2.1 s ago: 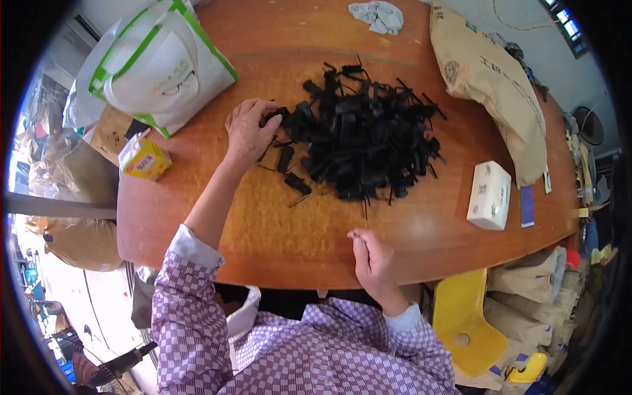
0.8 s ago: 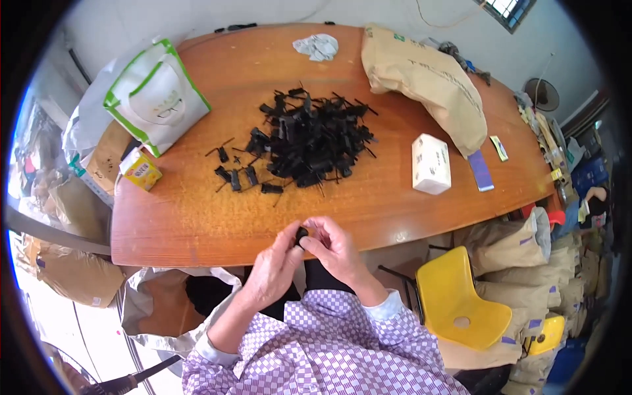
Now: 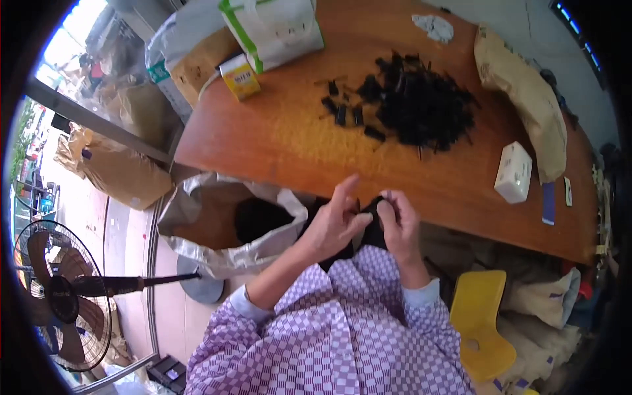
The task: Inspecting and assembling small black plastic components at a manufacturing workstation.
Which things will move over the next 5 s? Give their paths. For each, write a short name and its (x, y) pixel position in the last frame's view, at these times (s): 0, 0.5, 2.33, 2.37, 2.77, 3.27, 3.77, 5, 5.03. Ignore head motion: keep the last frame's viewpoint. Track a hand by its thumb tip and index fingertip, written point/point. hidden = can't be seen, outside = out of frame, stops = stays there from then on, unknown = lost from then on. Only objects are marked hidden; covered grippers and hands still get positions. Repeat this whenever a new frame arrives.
black plastic part: (373, 208) (362, 246) (353, 258) (354, 258) (352, 260) (342, 255) (308, 234) hidden hidden
black plastic part: (374, 132) (374, 132) (374, 132) (374, 132) (374, 132) (374, 132) (374, 132) (372, 184) (371, 184)
small metal trimming blade: hidden (371, 234) (367, 244) (369, 245) (366, 255) (350, 259) hidden (383, 178) (381, 182)
left hand: (366, 218)/(353, 179) (363, 259)/(364, 226) (342, 251)/(360, 233) (342, 252)/(361, 234) (353, 271)/(362, 246) (344, 265)/(346, 251) (305, 237)/(303, 226) (374, 193)/(375, 168) (374, 193)/(374, 169)
right hand: (380, 202)/(380, 201) (371, 244)/(370, 240) (367, 255)/(357, 249) (368, 256)/(359, 252) (359, 261)/(358, 263) (351, 264)/(347, 264) (340, 230)/(341, 218) (381, 183)/(378, 186) (382, 185)/(378, 187)

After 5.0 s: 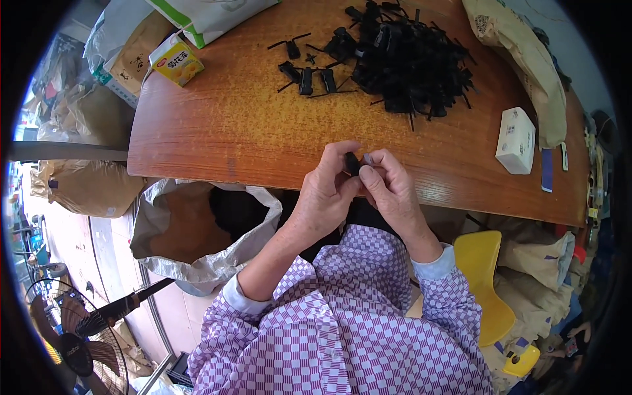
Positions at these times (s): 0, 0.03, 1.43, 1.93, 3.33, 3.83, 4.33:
black plastic part: (353, 164) (351, 164) (339, 221) (347, 229) hidden hidden hidden
black plastic part: (329, 80) (329, 80) (329, 80) (329, 80) (329, 80) (346, 161) (368, 184)
small metal trimming blade: (366, 160) (364, 165) (371, 205) (368, 208) hidden (356, 184) (374, 193)
left hand: (357, 178)/(354, 146) (356, 178)/(354, 147) (331, 221)/(346, 189) (352, 236)/(363, 207) (226, 212)/(224, 189) (330, 164)/(342, 144) (368, 198)/(369, 170)
right hand: (364, 167)/(360, 170) (366, 169)/(361, 171) (367, 222)/(359, 206) (354, 228)/(353, 213) (353, 104)/(358, 97) (359, 192)/(356, 178) (382, 197)/(371, 178)

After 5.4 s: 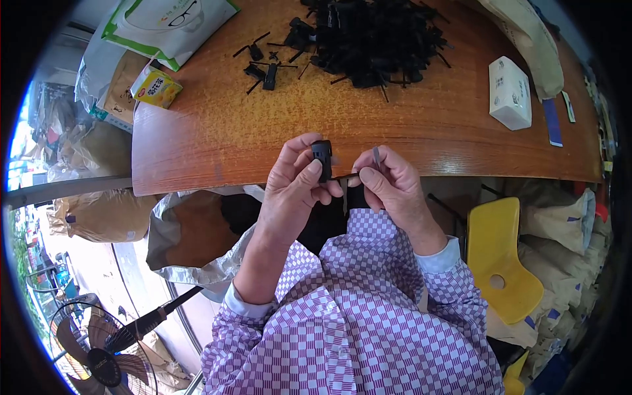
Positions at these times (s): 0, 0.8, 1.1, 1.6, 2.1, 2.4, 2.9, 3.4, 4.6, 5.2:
black plastic part: (322, 160) (337, 182) (322, 177) (272, 188) (230, 204) hidden hidden hidden hidden hidden
black plastic part: (270, 77) (270, 77) (270, 77) (270, 77) (270, 77) (280, 81) (266, 85) (299, 201) (292, 219) (304, 255)
small metal trimming blade: (376, 158) (355, 158) (324, 169) (278, 187) (276, 142) (276, 114) (277, 67) (314, 183) (314, 217) (319, 227)
left hand: (313, 161)/(317, 137) (336, 187)/(335, 155) (326, 189)/(323, 158) (281, 193)/(269, 179) (240, 204)/(229, 196) (225, 219)/(220, 207) (265, 166)/(227, 125) (311, 217)/(296, 177) (293, 228)/(282, 204) (303, 255)/(305, 220)
right hand: (362, 170)/(354, 163) (346, 174)/(342, 176) (331, 178)/(328, 180) (281, 189)/(277, 187) (249, 179)/(246, 168) (293, 79)/(281, 69) (269, 82)/(270, 79) (305, 195)/(307, 197) (314, 228)/(302, 207) (315, 245)/(313, 236)

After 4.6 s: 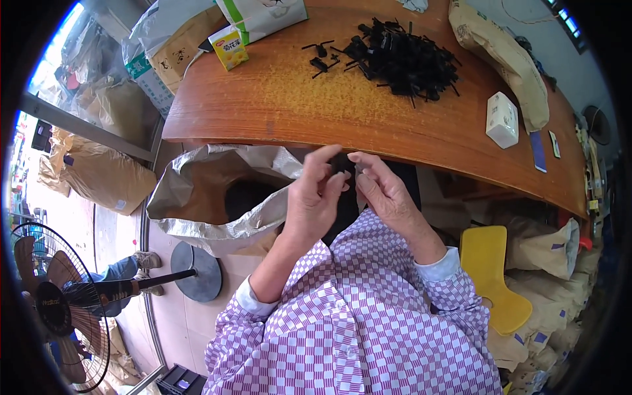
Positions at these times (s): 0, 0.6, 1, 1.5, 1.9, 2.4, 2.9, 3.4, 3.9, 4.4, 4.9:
black plastic part: (341, 166) (352, 192) (339, 182) (314, 166) hidden hidden hidden hidden hidden hidden hidden
black plastic part: (319, 65) (319, 65) (319, 65) (319, 65) (319, 65) (322, 113) (343, 131) (344, 143) (340, 139) (324, 122) (354, 144)
small metal trimming blade: (357, 170) (367, 170) (350, 180) (320, 164) (328, 142) (338, 115) (369, 139) (351, 142) (347, 136) (345, 117) (368, 121)
left hand: (337, 178)/(335, 152) (349, 193)/(353, 166) (346, 199)/(346, 167) (320, 178)/(313, 158) (259, 192)/(259, 176) (325, 117)/(303, 98) (353, 133)/(343, 118) (349, 154)/(346, 135) (342, 144)/(338, 127) (332, 125)/(325, 109) (353, 134)/(362, 120)
right hand: (357, 178)/(347, 162) (363, 183)/(358, 182) (353, 185)/(348, 193) (322, 167)/(319, 166) (334, 87)/(334, 75) (336, 118)/(337, 117) (371, 142)/(369, 138) (357, 144)/(356, 142) (351, 138)/(347, 137) (346, 120)/(340, 116) (363, 129)/(354, 128)

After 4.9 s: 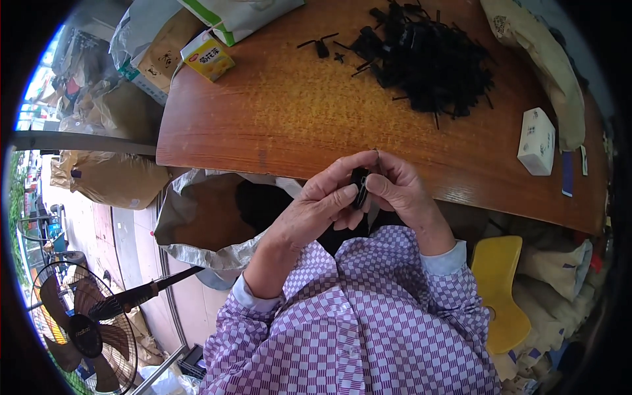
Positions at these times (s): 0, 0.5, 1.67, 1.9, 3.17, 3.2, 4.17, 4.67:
black plastic part: (358, 188) (353, 174) hidden hidden hidden hidden hidden hidden
black plastic part: (321, 48) (321, 48) (321, 48) (321, 48) (345, 215) (348, 211) (342, 191) (364, 179)
small metal trimming blade: (377, 161) hidden (339, 59) hidden hidden hidden (348, 188) (350, 189)
left hand: (354, 189)/(370, 158) (353, 186)/(358, 156) (254, 220)/(258, 203) (252, 222)/(253, 206) (339, 221)/(357, 191) (343, 220)/(356, 188) (343, 194)/(342, 178) (356, 182)/(364, 156)
right hand: (370, 174)/(360, 167) (368, 173)/(358, 165) (346, 66)/(354, 58) (305, 126)/(311, 120) (361, 223)/(354, 205) (363, 218)/(358, 196) (351, 195)/(347, 187) (389, 193)/(385, 185)

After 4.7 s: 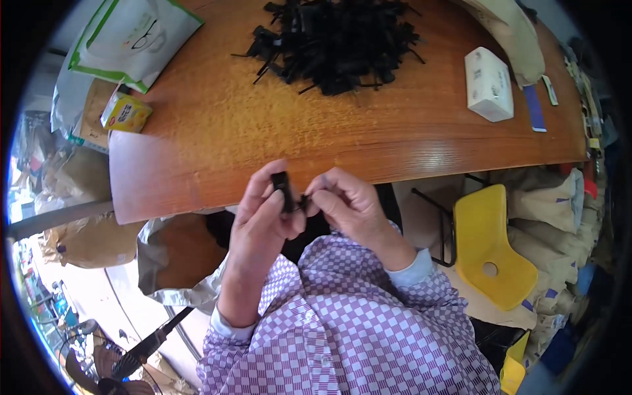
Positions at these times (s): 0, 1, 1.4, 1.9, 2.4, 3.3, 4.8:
black plastic part: (283, 192) (285, 200) (259, 204) hidden hidden hidden hidden
black plastic part: hidden (323, 88) (323, 88) (330, 84) (317, 98) (295, 131) (327, 245)
small metal trimming blade: (280, 202) (284, 202) (259, 207) (336, 88) (329, 90) (312, 114) (331, 235)
left hand: (277, 197)/(280, 166) (277, 212)/(275, 181) (255, 215)/(250, 187) (209, 235)/(201, 214) (335, 138)/(304, 86) (313, 142)/(300, 119) (319, 229)/(321, 220)
right hand: (315, 197)/(308, 190) (288, 203)/(277, 189) (264, 209)/(253, 194) (346, 99)/(347, 82) (325, 104)/(325, 105) (319, 119)/(312, 118) (334, 239)/(331, 232)

